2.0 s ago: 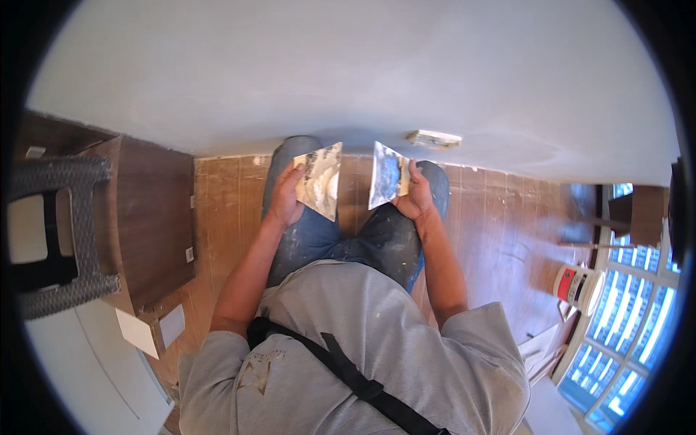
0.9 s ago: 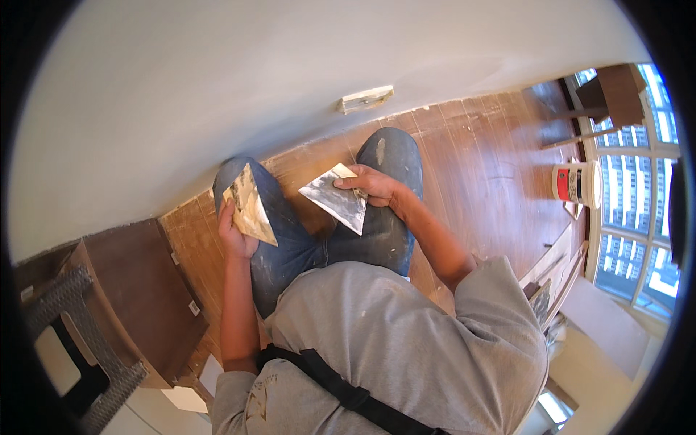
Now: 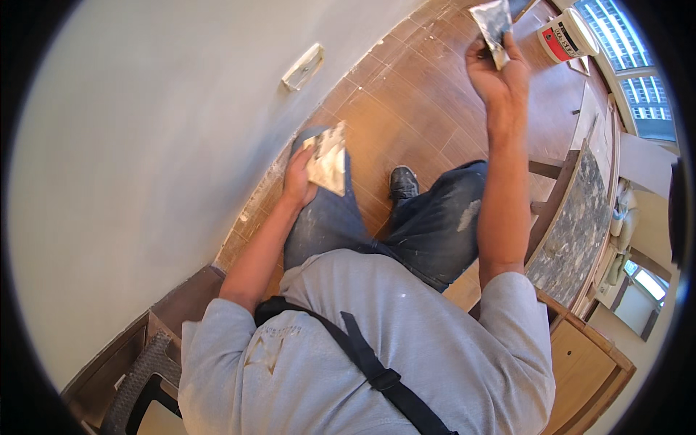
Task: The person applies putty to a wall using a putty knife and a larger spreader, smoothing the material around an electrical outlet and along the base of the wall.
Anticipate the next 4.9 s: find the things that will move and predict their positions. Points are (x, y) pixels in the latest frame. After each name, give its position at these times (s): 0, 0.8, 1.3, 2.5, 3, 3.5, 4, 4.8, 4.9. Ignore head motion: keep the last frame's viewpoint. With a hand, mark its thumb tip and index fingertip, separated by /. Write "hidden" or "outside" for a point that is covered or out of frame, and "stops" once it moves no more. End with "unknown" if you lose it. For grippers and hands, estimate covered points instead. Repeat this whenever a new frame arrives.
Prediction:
large putty-loaded spreader: (327, 159) (317, 186) (275, 215) (232, 262) (269, 286) (282, 271) (287, 276) (289, 292) (288, 287)
smaller dark metal putty knife: (493, 28) (324, 104) (143, 185) (179, 58) (179, 63) (172, 71) (267, 258) (263, 246) (259, 248)
left hand: (310, 150)/(321, 143) (294, 176)/(303, 168) (253, 219)/(255, 205) (234, 289)/(227, 280) (270, 311)/(264, 304) (273, 296)/(267, 289) (273, 298)/(267, 289) (289, 315)/(283, 309) (287, 313)/(280, 307)
right hand: (506, 35)/(494, 25) (329, 98)/(318, 87) (149, 181)/(146, 163) (182, 43)/(191, 41) (185, 52)/(194, 45) (175, 62)/(173, 60) (259, 234)/(272, 255) (256, 242)/(256, 252) (250, 245)/(250, 254)

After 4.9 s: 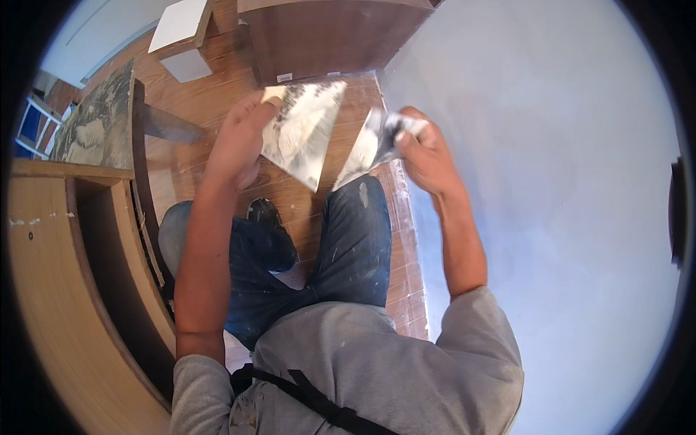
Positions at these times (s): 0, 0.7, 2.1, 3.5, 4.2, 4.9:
large putty-loaded spreader: (303, 128) (274, 96) (280, 117) (279, 100) (277, 84) (258, 68)
smaller dark metal putty knife: (377, 144) (360, 134) (386, 92) (360, 94) (381, 86) (402, 78)
left hand: (277, 102)/(289, 99) (250, 77)/(257, 76) (255, 94)/(259, 101) (255, 82)/(266, 86) (255, 83)/(259, 80) (230, 69)/(241, 67)
right hand: (392, 139)/(379, 126) (372, 141)/(366, 138) (391, 97)/(386, 93) (367, 99)/(364, 98) (327, 127)/(315, 106) (405, 74)/(415, 71)

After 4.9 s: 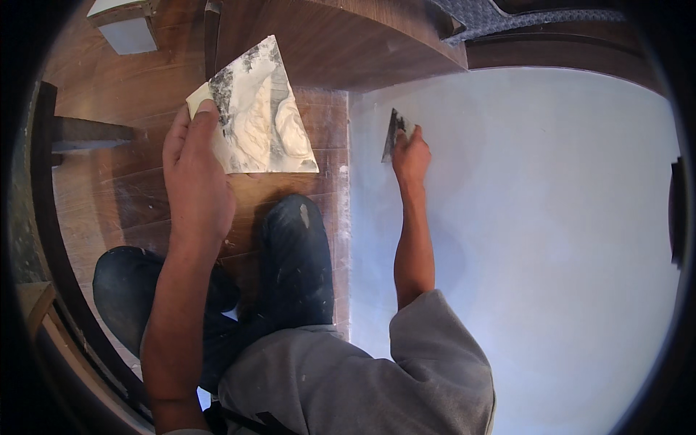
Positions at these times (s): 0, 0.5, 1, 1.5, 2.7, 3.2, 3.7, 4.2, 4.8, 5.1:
large putty-loaded spreader: (256, 114) (256, 115) (265, 115) (278, 124) (229, 106) (220, 111) (223, 108) (227, 107) (230, 111) (232, 114)
smaller dark metal putty knife: (395, 133) (377, 112) (384, 130) (337, 196) (345, 129) (351, 101) (352, 99) (363, 101) (349, 104) (353, 102)
left hand: (207, 105)/(223, 96) (204, 105)/(219, 98) (224, 95)/(221, 91) (246, 93)/(262, 91) (198, 68)/(196, 71) (189, 75)/(186, 76) (191, 82)/(194, 76) (192, 75)/(201, 73) (195, 77)/(203, 75) (197, 78)/(203, 75)
right hand: (401, 132)/(411, 130) (386, 116)/(389, 112) (393, 131)/(388, 126) (360, 217)/(340, 213) (344, 133)/(341, 130) (352, 107)/(352, 104) (356, 105)/(355, 101) (367, 103)/(367, 97) (352, 108)/(352, 105) (357, 106)/(355, 102)

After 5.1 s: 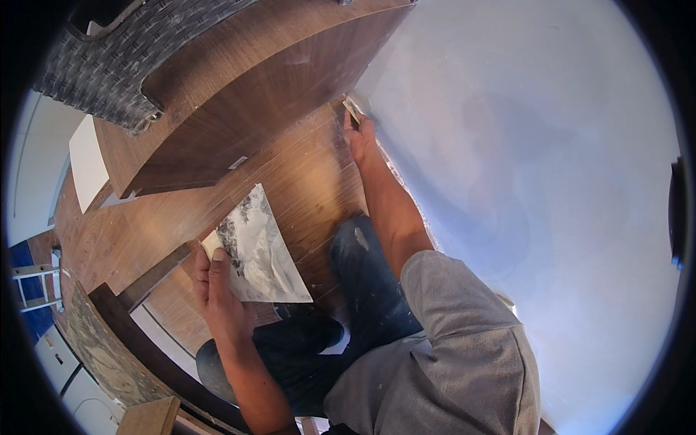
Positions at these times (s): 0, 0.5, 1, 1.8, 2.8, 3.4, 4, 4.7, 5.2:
large putty-loaded spreader: (256, 250) (248, 253) (257, 250) (261, 245) (264, 247) (268, 245) (289, 220) (293, 238) (329, 350)
smaller dark metal putty knife: (353, 110) (357, 104) (352, 129) (367, 107) (365, 131) (388, 124) (370, 121) (394, 217) (366, 301)
left hand: (214, 252)/(215, 235) (208, 258)/(208, 240) (214, 253)/(216, 234) (220, 245)/(224, 228) (223, 246)/(228, 229) (234, 245)/(232, 227) (249, 215)/(262, 203) (262, 256)/(270, 240) (301, 377)/(299, 356)
right hand: (359, 111)/(355, 108) (364, 105)/(358, 98) (358, 132)/(356, 127) (373, 107)/(369, 101) (371, 128)/(369, 123) (389, 132)/(384, 126) (374, 116)/(372, 110) (403, 238)/(391, 222) (401, 305)/(377, 301)

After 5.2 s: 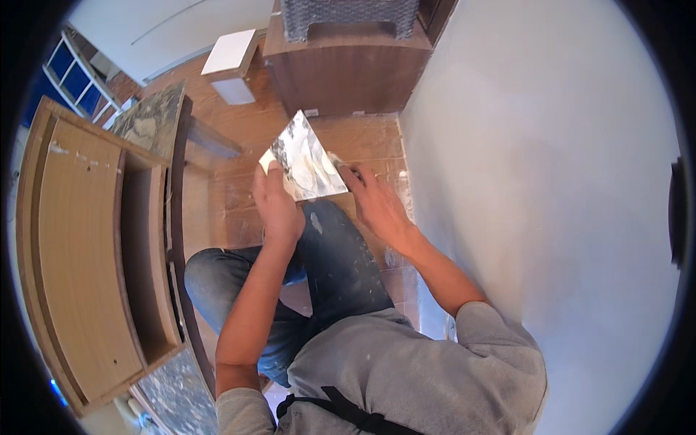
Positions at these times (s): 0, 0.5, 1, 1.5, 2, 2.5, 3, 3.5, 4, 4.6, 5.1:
large putty-loaded spreader: (303, 161) (253, 181) (258, 193) (245, 195) (229, 184) (311, 169) (322, 146) stops
smaller dark metal putty knife: (340, 165) (315, 192) (316, 214) (284, 248) (370, 123) (397, 137) (389, 167) (394, 156) (397, 154) (389, 161) (398, 151)
left hand: (275, 164)/(286, 154) (228, 179)/(237, 172) (228, 185)/(239, 173) (218, 187)/(233, 177) (201, 185)/(210, 167) (283, 165)/(295, 159) (302, 143)/(309, 145) (309, 139)/(312, 145) stops
right hand: (359, 197)/(347, 166) (341, 204)/(308, 198) (340, 229)/(307, 222) (309, 269)/(278, 255) (369, 156)/(358, 119) (406, 145)/(395, 138) (391, 171)/(385, 167) (396, 162)/(394, 156) (399, 159)/(398, 154) (394, 166)/(391, 161) (401, 155)/(401, 149)

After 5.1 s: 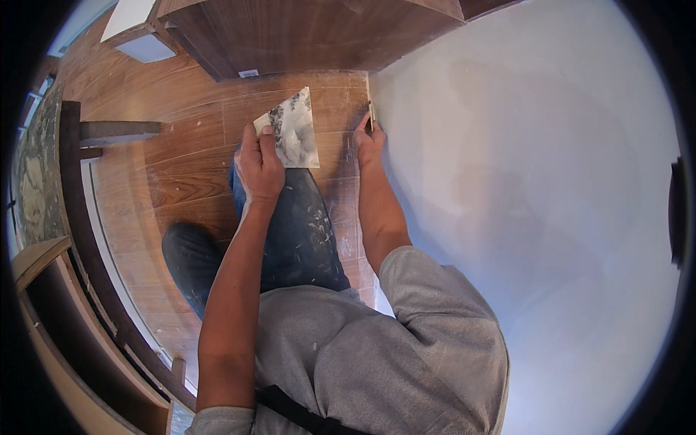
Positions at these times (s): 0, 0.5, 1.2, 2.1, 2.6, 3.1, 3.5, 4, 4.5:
large putty-loaded spreader: (290, 130) (294, 130) (289, 131) (292, 130) (291, 131) (295, 130) (296, 130) (293, 131) (303, 136)
smaller dark metal putty knife: (371, 114) (393, 111) (370, 127) (369, 143) (379, 134) (371, 135) (374, 117) (393, 118) (392, 131)
left hand: (267, 128)/(265, 140) (270, 126)/(267, 139) (268, 126)/(266, 136) (268, 126)/(267, 136) (269, 124)/(268, 131) (270, 124)/(269, 131) (269, 125)/(266, 137) (271, 125)/(268, 135) (270, 138)/(281, 127)
right hand: (375, 120)/(375, 113) (392, 117)/(391, 109) (373, 135)/(372, 128) (370, 146)/(367, 141) (382, 135)/(381, 128) (373, 140)/(370, 134) (375, 121)/(373, 113) (394, 122)/(393, 115) (396, 152)/(388, 143)

